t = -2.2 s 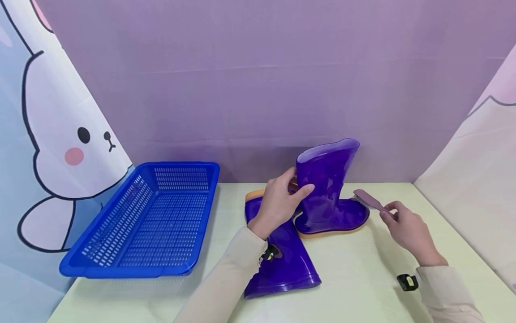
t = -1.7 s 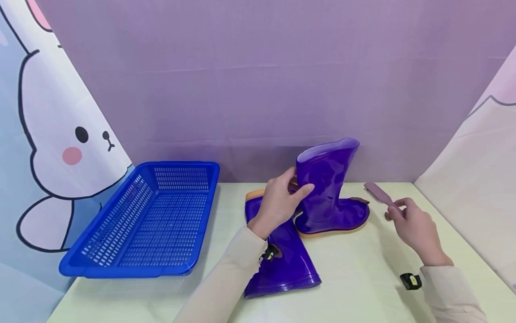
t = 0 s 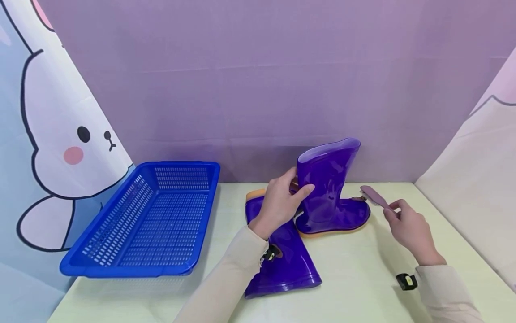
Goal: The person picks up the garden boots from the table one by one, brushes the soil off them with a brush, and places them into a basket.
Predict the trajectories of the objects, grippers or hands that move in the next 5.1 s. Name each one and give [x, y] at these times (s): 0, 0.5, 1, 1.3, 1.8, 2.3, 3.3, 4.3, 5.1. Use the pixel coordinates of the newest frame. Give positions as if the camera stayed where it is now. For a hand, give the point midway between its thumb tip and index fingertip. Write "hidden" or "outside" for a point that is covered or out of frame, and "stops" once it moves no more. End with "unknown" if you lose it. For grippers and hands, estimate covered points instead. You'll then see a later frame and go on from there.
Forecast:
purple rubber boot: [327, 196] [327, 196] [328, 195] [328, 197] [328, 197] [329, 197] [329, 198] [330, 197] [340, 204]
pink cleaning brush: [377, 199] [366, 197] [368, 201] [379, 199] [384, 197] [383, 202] [380, 201] [404, 198] [409, 194]
left hand: [309, 181] [309, 181] [309, 181] [309, 182] [309, 182] [309, 183] [309, 182] [311, 185] [320, 185]
right hand: [387, 209] [377, 207] [378, 211] [388, 209] [394, 207] [393, 211] [392, 212] [417, 209] [422, 205]

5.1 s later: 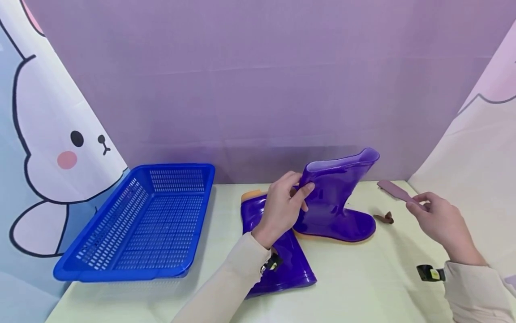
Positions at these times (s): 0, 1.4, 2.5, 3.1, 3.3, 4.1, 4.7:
purple rubber boot: [331, 203] [343, 217] [350, 218] [345, 219] [344, 219] [332, 210] [322, 208]
pink cleaning brush: [397, 192] [398, 193] [405, 191] [400, 191] [398, 190] [398, 192] [386, 187]
left hand: [312, 185] [322, 158] [393, 175] [347, 198] [347, 205] [326, 189] [296, 175]
right hand: [411, 203] [407, 201] [415, 201] [412, 201] [411, 201] [410, 202] [397, 198]

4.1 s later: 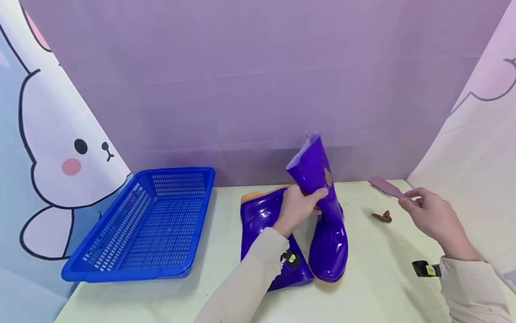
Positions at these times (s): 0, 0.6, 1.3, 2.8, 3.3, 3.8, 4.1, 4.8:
purple rubber boot: [327, 208] [317, 206] stops
pink cleaning brush: [389, 189] [378, 185] [318, 173] [324, 182] [318, 182] [322, 182] [319, 184] [328, 179]
left hand: [320, 189] [292, 176] stops
right hand: [401, 199] [388, 195] [332, 190] [334, 197] [327, 198] [329, 199] [326, 201] [332, 200]

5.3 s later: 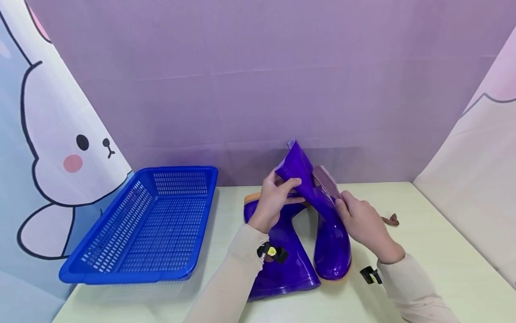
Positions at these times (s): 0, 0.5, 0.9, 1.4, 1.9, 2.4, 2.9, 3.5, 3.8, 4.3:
pink cleaning brush: [330, 184] [342, 181] [339, 182] [335, 189] [339, 191] [355, 195] [362, 193] [378, 183] stops
left hand: [298, 174] [297, 174] [296, 174] [296, 174] [295, 174] [296, 174] [298, 174] [297, 173] [299, 175] [310, 194]
right hand: [338, 204] [345, 198] [343, 201] [342, 205] [347, 207] [362, 209] [367, 205] [382, 196] stops

